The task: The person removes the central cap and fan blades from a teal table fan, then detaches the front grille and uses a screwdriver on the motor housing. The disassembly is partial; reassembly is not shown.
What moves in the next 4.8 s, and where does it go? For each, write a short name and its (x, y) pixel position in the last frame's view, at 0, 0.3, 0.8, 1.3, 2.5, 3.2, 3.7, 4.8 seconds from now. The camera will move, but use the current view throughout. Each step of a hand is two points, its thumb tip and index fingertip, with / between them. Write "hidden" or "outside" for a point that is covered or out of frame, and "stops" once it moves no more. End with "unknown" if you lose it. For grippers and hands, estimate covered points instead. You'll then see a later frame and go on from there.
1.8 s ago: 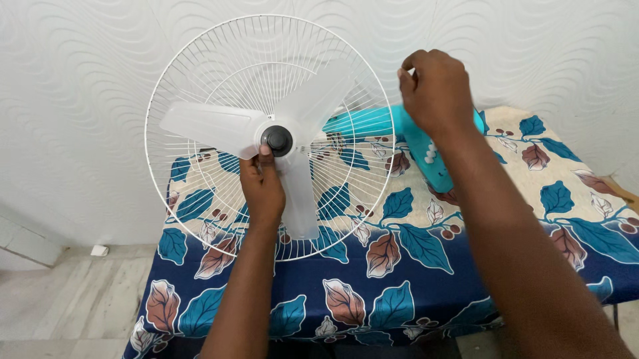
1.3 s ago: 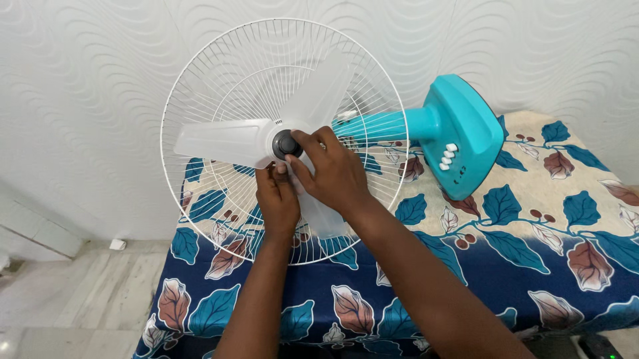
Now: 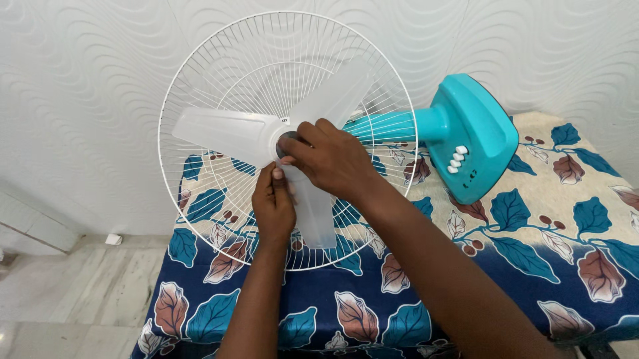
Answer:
left hand: (278, 169)/(289, 161) (279, 169)/(287, 161) (298, 168)/(270, 161) (311, 137)/(282, 153) (305, 162)/(282, 137) (309, 173)/(281, 149) (307, 179)/(283, 154) (302, 181)/(284, 156)
right hand: (284, 161)/(287, 145) (304, 169)/(320, 142) (312, 180)/(322, 162) (314, 181)/(324, 163) (319, 175)/(323, 154) (317, 176)/(323, 153) (320, 179)/(330, 152) (420, 162)/(416, 167)

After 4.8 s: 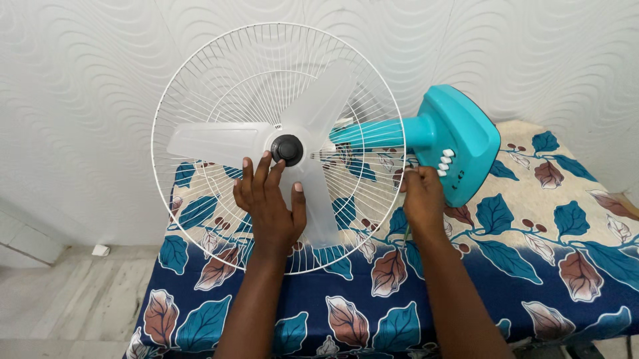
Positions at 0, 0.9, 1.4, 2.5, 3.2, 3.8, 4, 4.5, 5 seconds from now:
right hand: (411, 169)/(407, 173) (306, 175)/(308, 145) (299, 184)/(302, 150) stops

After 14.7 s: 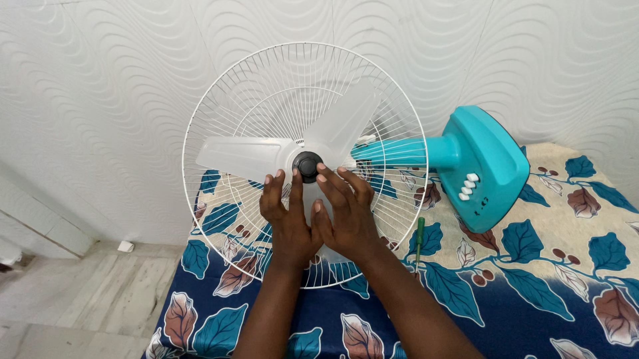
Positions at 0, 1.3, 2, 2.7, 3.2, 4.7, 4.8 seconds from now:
black round fan cap: (308, 167) (308, 166) (308, 166) (309, 166) (328, 175) (460, 227) (464, 232)
left hand: (318, 203)/(296, 174) (317, 202)/(294, 174) (316, 203)/(295, 173) (317, 203)/(296, 175) (322, 203)/(317, 178) (438, 240)/(455, 228) (441, 245)/(458, 234)
right hand: (318, 204)/(320, 178) (318, 203)/(319, 176) (318, 206)/(315, 180) (318, 204)/(316, 178) (327, 194)/(337, 167) (449, 241)/(463, 225) (454, 246)/(466, 232)

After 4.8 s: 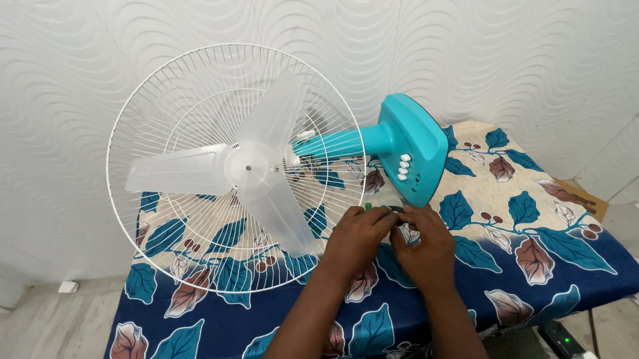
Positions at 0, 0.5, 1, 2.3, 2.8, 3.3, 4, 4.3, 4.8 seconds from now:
black round fan cap: (396, 213) (439, 223) (491, 209) (482, 213) stops
green-handled screwdriver: (368, 207) (368, 207) (368, 207) hidden hidden (301, 186) (292, 198) (292, 200) hidden
left hand: (383, 229)/(396, 217) (388, 242)/(401, 231) (389, 243)/(402, 232) (250, 189)/(228, 191) (251, 168)/(249, 165) (252, 170)/(252, 170) (249, 171)/(250, 168) (251, 169)/(251, 170) (251, 171)/(256, 177)
right hand: (395, 228)/(403, 213) (435, 232)/(442, 222) (485, 211)/(496, 216) (357, 202)/(363, 188) (376, 184)/(373, 181) (293, 179)/(293, 176) (281, 192)/(282, 200) (282, 192)/(286, 207) (286, 189)/(286, 203)

